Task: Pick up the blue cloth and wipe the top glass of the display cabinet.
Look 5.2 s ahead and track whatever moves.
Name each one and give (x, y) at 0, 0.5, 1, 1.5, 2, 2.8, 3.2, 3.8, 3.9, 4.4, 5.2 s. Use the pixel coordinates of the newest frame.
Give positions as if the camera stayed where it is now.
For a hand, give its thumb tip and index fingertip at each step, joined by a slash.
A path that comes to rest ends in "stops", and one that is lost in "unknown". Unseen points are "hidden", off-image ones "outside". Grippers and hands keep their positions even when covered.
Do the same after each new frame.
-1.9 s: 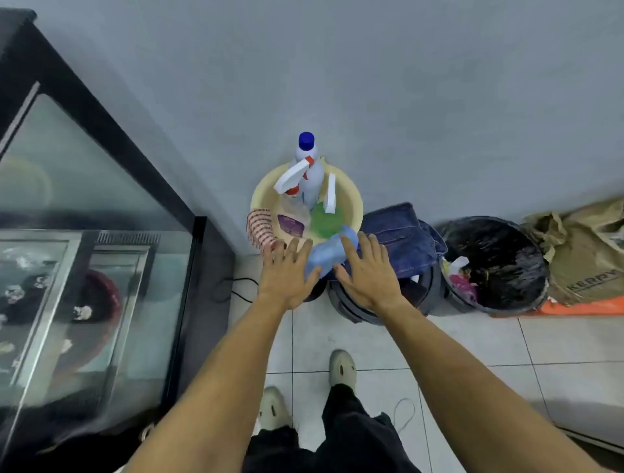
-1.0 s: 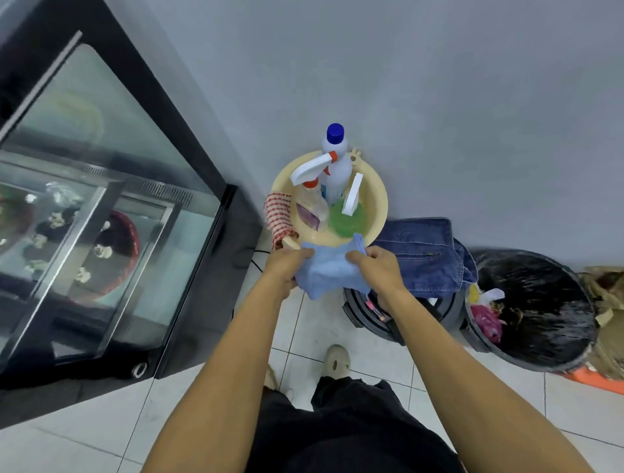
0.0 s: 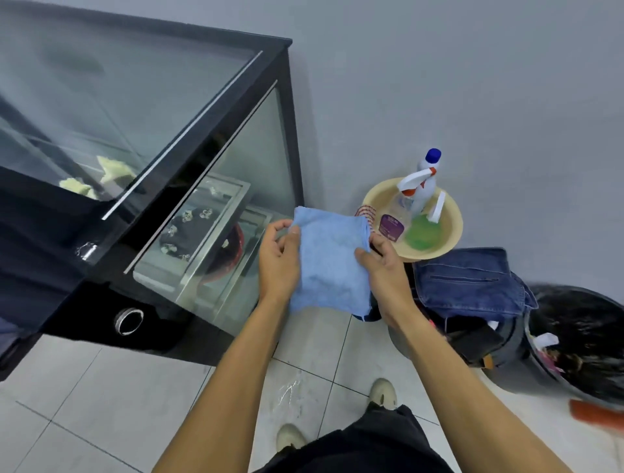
light blue cloth: (331, 260) (179, 173) (101, 186) (122, 162) (86, 222) outside (55, 169) (7, 199) outside outside (161, 127)
left hand: (293, 230)/(295, 228) (80, 105)/(84, 106) (14, 130)/(13, 120) (20, 131)/(47, 123) (22, 143)/(46, 122) outside/(15, 127) outside/(14, 126) outside/(30, 115) outside/(37, 125) outside/(43, 120) (55, 95)/(101, 81)
right hand: (357, 254)/(358, 237) (231, 155)/(235, 110) (48, 147)/(98, 114) (74, 148)/(100, 116) (45, 208)/(75, 168) outside outside/(71, 120) outside outside outside (128, 119)/(144, 87)

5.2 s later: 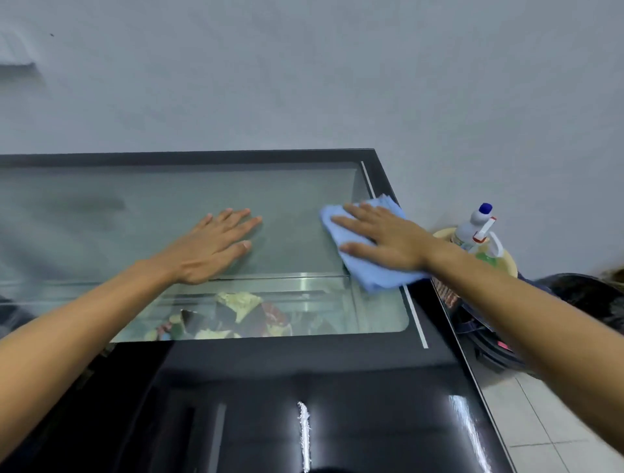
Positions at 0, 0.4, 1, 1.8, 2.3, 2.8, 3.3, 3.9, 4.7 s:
light blue cloth: (376, 244) (403, 305) (377, 234) (309, 226) (312, 183) (317, 167) (351, 189) (358, 229) (205, 287)
left hand: (246, 242)/(258, 217) (249, 230)/(256, 206) (251, 214)/(263, 194) (252, 195)/(256, 177) (249, 192)/(254, 173) (252, 182)/(247, 170) (210, 198)/(220, 180) (187, 216)/(199, 195) (145, 240)/(152, 215)
right hand: (342, 245)/(332, 213) (370, 320)/(344, 275) (346, 236)/(334, 205) (282, 228)/(275, 199) (283, 184)/(286, 163) (286, 162)/(292, 146) (320, 186)/(322, 167) (327, 221)/(326, 199) (156, 286)/(174, 244)

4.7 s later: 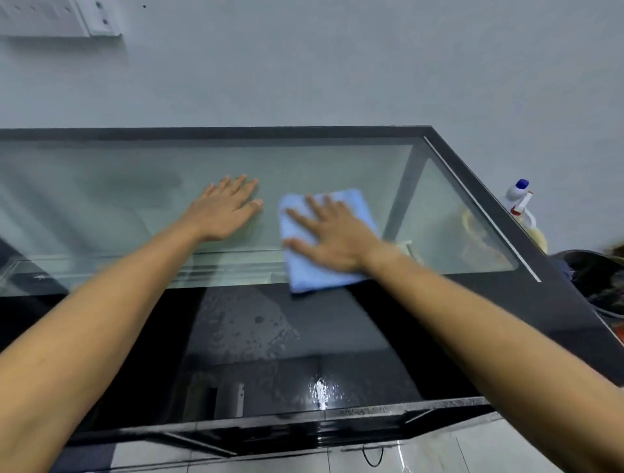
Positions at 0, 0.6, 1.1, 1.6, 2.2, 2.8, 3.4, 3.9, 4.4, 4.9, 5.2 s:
light blue cloth: (328, 240) (311, 293) (369, 224) (366, 235) (323, 216) (355, 175) (370, 162) (360, 181) (244, 167) (255, 150) (371, 166)
left hand: (258, 201)/(254, 180) (249, 233)/(247, 207) (234, 235)/(241, 214) (196, 224)/(205, 201) (183, 217)/(194, 195) (185, 211)/(201, 189) (179, 178)/(191, 163) (179, 161)/(184, 148) (175, 154)/(179, 146) (174, 154)/(181, 146) (179, 157)/(182, 147)
right hand: (289, 237)/(292, 202) (275, 307)/(263, 261) (320, 216)/(330, 197) (320, 228)/(328, 203) (274, 211)/(293, 189) (313, 166)/(325, 152) (334, 156)/(344, 142) (334, 180)/(331, 161) (215, 168)/(214, 152) (223, 144)/(236, 131) (344, 158)/(352, 149)

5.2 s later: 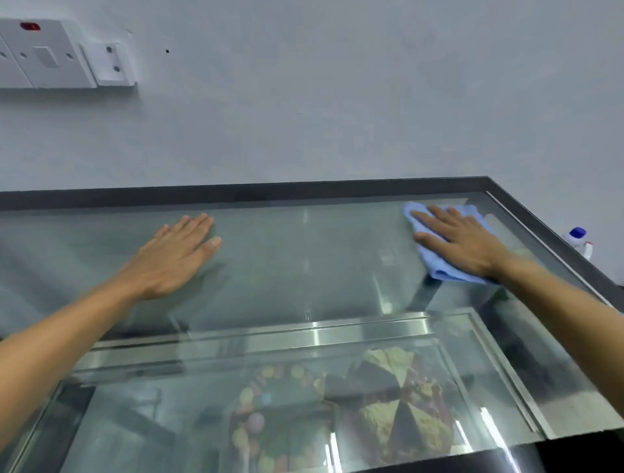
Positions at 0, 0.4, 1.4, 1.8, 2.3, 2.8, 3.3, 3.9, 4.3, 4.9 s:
light blue cloth: (452, 242) (262, 342) (412, 249) (388, 425) outside outside outside outside (256, 326) (231, 308)
left hand: (214, 242)/(208, 216) (217, 254)/(214, 223) (216, 285)/(219, 248) (187, 332)/(205, 275) (172, 333)/(183, 289) (155, 352)/(167, 305) (123, 358)/(150, 313) (60, 332)/(90, 291) (51, 336)/(85, 295) (72, 312)/(99, 275)
right hand: (421, 234)/(416, 214) (207, 361)/(199, 305) (366, 238)/(372, 213) (343, 423)/(311, 364) outside outside outside outside (182, 318)/(222, 268) (160, 303)/(192, 260)

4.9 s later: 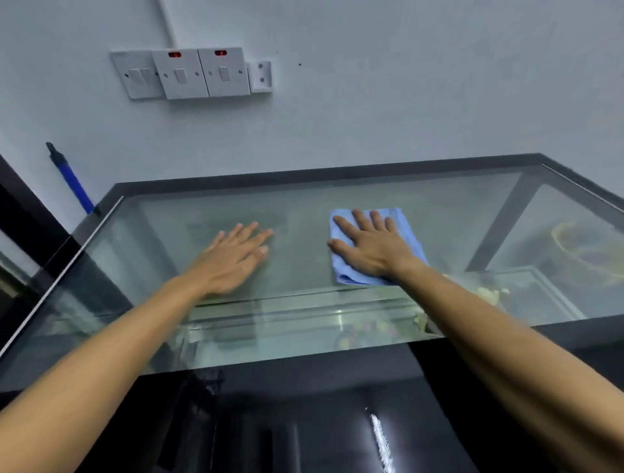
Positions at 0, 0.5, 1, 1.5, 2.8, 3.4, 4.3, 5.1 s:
light blue cloth: (375, 246) (474, 253) (399, 289) (378, 189) (358, 200) (381, 186) (257, 260) (273, 290)
left hand: (267, 250)/(267, 230) (274, 237)/(268, 215) (292, 214)/(280, 196) (295, 209)/(283, 193) (283, 206)/(278, 192) (245, 211)/(246, 197) (217, 194)/(222, 189) (201, 205)/(212, 196)
right hand: (330, 242)/(335, 216) (442, 253)/(421, 227) (374, 305)/(344, 272) (348, 187)/(354, 171) (331, 194)/(331, 179) (351, 177)/(358, 168) (221, 266)/(211, 242) (244, 308)/(222, 275)

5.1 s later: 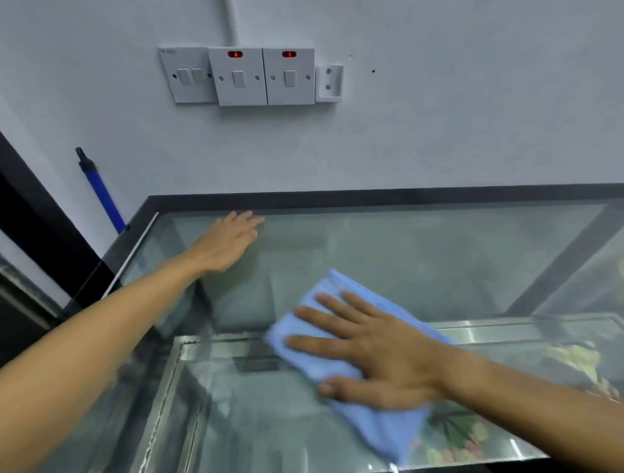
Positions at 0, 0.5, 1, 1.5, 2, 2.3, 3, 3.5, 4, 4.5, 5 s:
light blue cloth: (363, 363) (313, 224) (402, 253) (289, 409) (219, 437) (410, 400) (396, 352) (433, 444) outside outside outside
left hand: (252, 230)/(261, 217) (218, 242)/(224, 219) (203, 244)/(204, 220) (207, 252)/(205, 224) (211, 273)/(214, 238) (219, 289)/(214, 249) (208, 354)/(204, 297) (199, 359)/(201, 305) (147, 331)/(170, 294) (128, 320)/(156, 290) (108, 331)/(136, 296)
right hand: (326, 385)/(295, 335) (274, 222)/(281, 201) (367, 245)/(361, 223) (249, 434)/(222, 371) (150, 463)/(145, 385) (356, 396)/(339, 337) (335, 349)/(337, 298) (377, 440)/(360, 371) outside outside outside

